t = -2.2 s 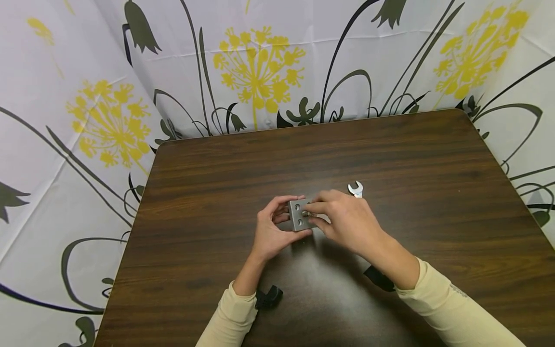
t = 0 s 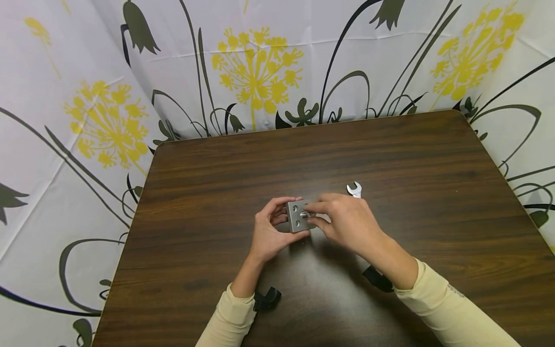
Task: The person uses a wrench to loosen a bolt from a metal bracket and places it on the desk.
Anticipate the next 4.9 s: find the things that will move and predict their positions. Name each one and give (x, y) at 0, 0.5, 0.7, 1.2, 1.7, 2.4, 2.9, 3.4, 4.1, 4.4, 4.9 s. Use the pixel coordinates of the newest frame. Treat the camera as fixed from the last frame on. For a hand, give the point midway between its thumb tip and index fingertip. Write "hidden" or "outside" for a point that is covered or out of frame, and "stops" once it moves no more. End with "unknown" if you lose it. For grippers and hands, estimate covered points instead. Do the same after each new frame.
square metal bracket with holes: (300, 216) (299, 216) (300, 217) (295, 210) (290, 204) stops
silver hex bolt: (305, 215) (305, 216) (306, 214) (301, 206) (295, 201) (298, 206) (299, 203) stops
left hand: (291, 215) (291, 215) (291, 215) (287, 209) (282, 203) stops
right hand: (294, 214) (294, 214) (294, 211) (288, 206) (285, 198) (289, 204) (289, 202) stops

